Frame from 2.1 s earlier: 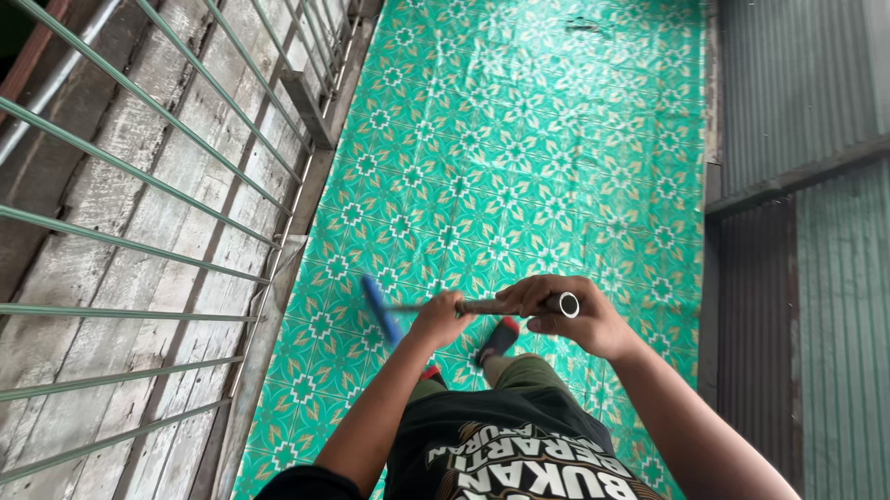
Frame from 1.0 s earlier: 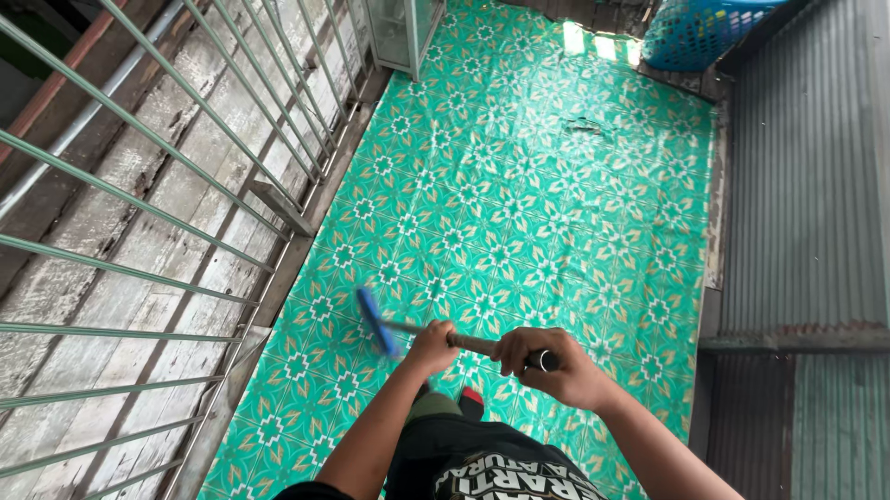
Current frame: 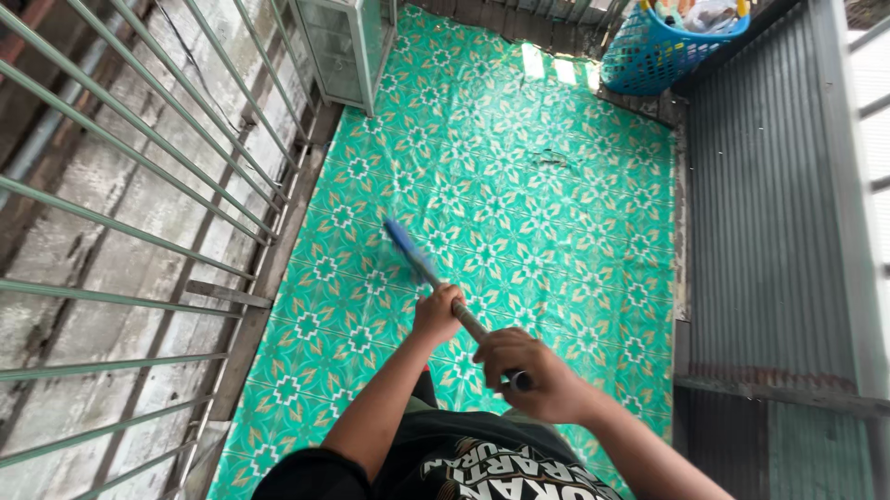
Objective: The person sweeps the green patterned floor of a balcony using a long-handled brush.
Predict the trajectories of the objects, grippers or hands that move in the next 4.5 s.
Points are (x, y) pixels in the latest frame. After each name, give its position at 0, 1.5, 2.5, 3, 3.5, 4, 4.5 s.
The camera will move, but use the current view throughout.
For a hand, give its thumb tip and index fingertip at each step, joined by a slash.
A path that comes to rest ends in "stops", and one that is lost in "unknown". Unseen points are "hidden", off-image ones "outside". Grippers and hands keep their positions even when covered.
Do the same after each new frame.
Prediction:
long-handled broom with blue head: (448, 297) (564, 80) (527, 76) (501, 171) (503, 475) (505, 442) (582, 320)
left hand: (462, 307)/(461, 302) (503, 166)/(496, 166) (458, 232)/(454, 235) (456, 301)/(450, 301) (488, 434)/(441, 426) (506, 396)/(487, 396) (567, 299)/(555, 300)
right hand: (507, 393)/(502, 388) (603, 99)/(601, 97) (549, 57)/(549, 59) (487, 245)/(486, 240) (569, 493)/(562, 495) (619, 465)/(612, 457) (719, 288)/(711, 287)

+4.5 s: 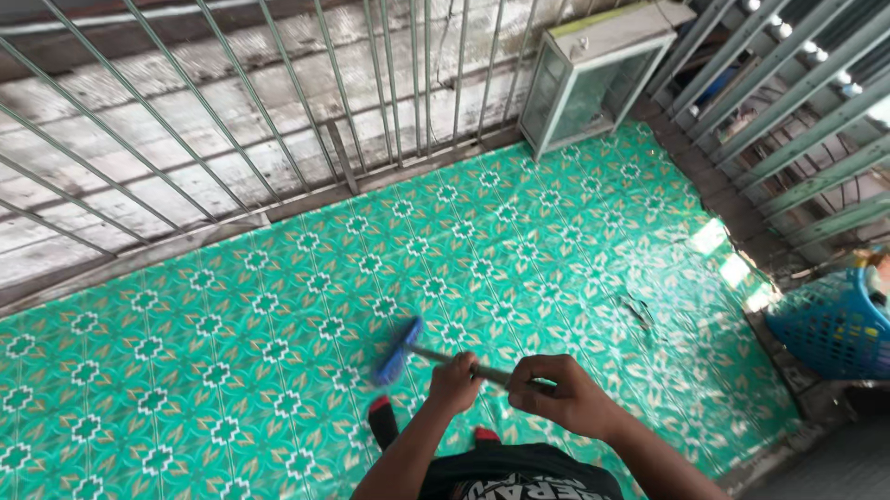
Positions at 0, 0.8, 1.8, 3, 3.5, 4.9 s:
long-handled broom with blue head: (452, 362) (277, 416) (536, 335) (475, 306) (466, 264) (469, 194)
left hand: (481, 373)/(474, 363) (323, 399)/(308, 396) (557, 358)/(553, 342) (495, 327)/(491, 317) (479, 287)/(473, 278) (478, 224)/(471, 214)
right hand: (515, 398)/(515, 397) (339, 375)/(361, 358) (621, 364)/(624, 355) (543, 318)/(525, 299) (547, 266)/(531, 253) (540, 167)/(536, 165)

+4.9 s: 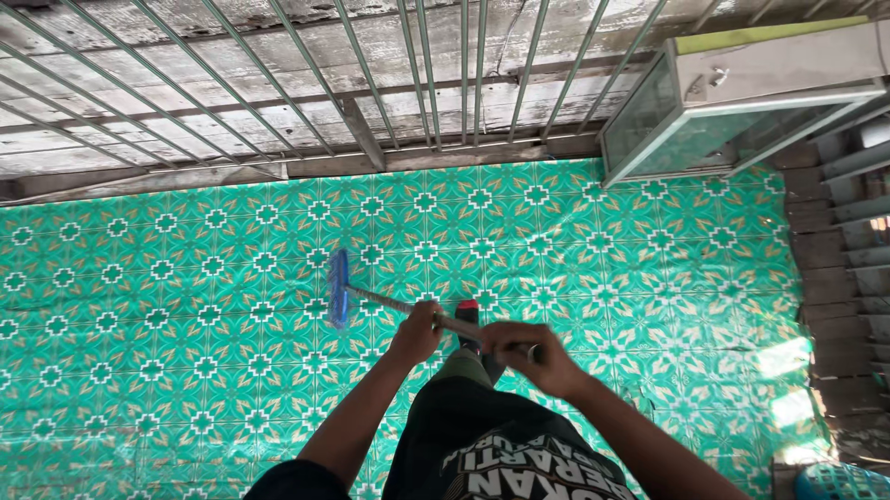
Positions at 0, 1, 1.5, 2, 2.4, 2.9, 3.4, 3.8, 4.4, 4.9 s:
long-handled broom with blue head: (424, 314) (470, 306) (286, 384) (60, 462) (157, 489) (374, 499) outside outside outside outside
left hand: (443, 325)/(440, 310) (401, 335)/(401, 324) (225, 406)/(231, 395) outside outside (315, 487)/(318, 469) outside outside outside outside/(165, 499)
right hand: (501, 356)/(495, 352) (525, 271)/(521, 278) (253, 333)/(275, 343) (106, 425)/(116, 439) (196, 452)/(203, 467) (421, 477)/(425, 497) (418, 492)/outside outside outside outside

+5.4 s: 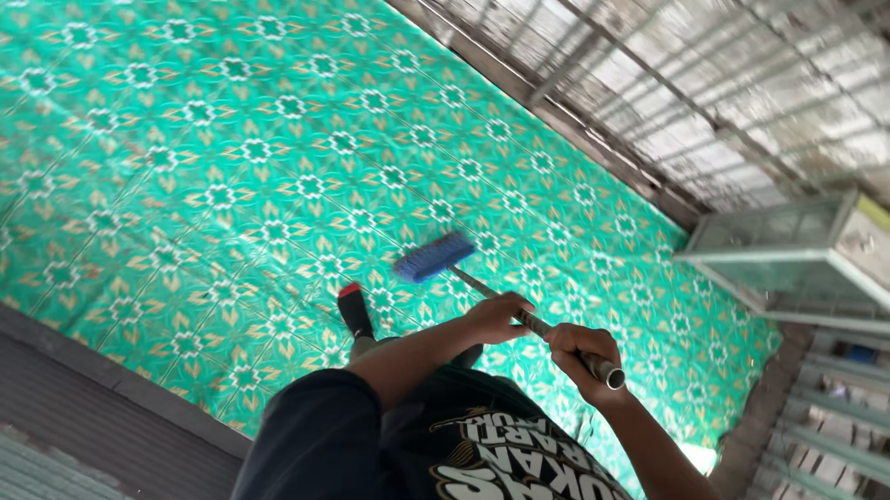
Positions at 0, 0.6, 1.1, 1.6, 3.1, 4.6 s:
long-handled broom with blue head: (503, 303) (511, 288) (379, 224) (507, 276) (521, 159) (670, 206)
left hand: (527, 334)/(533, 302) (517, 301)/(516, 285) (418, 255)/(407, 227) (512, 298)/(511, 283) (507, 199)/(505, 177) (646, 246)/(645, 237)
right hand: (554, 354)/(568, 364) (572, 344)/(575, 338) (418, 264)/(427, 266) (535, 301)/(555, 302) (594, 195)/(609, 203) (698, 224)/(721, 226)

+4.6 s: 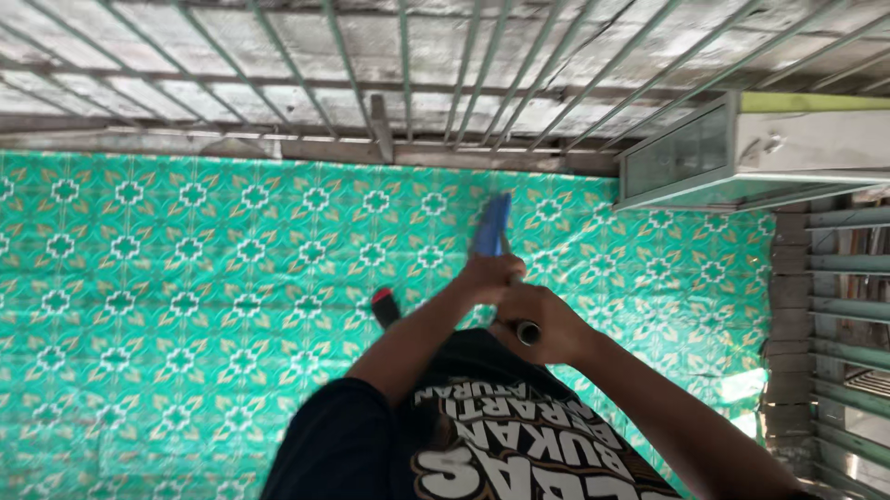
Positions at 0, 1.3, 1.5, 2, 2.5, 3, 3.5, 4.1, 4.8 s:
long-handled broom with blue head: (505, 264) (658, 348) (558, 347) (458, 375) (526, 469) outside outside outside outside
left hand: (521, 288)/(520, 273) (632, 351)/(624, 336) (557, 356)/(546, 327) (465, 429)/(445, 395) (485, 467)/(468, 433) outside outside outside (554, 493)/(539, 456)
right hand: (496, 333)/(520, 331) (752, 441)/(767, 444) (661, 389)/(662, 393) (505, 401)/(508, 398) (574, 488)/(579, 494) outside outside outside (671, 487)/outside

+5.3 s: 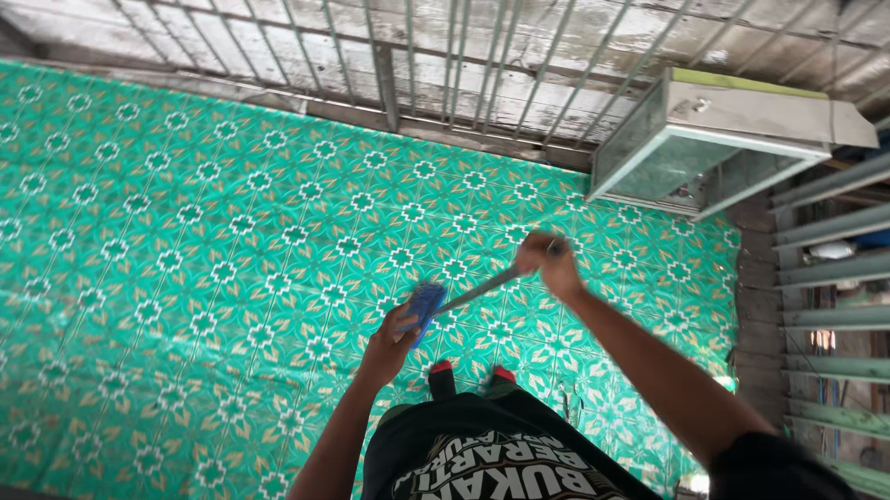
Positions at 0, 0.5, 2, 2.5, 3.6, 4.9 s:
long-handled broom with blue head: (477, 292) (474, 281) (702, 323) (574, 263) (19, 263) outside
left hand: (416, 330)/(406, 303) (427, 337)/(414, 313) (679, 349)/(673, 340) (512, 305)/(495, 292) (151, 327)/(150, 324) outside/(4, 348)
right hand: (522, 253)/(524, 262) (522, 224)/(522, 241) (771, 368)/(798, 369) (622, 286)/(634, 284) outside/(21, 222) outside

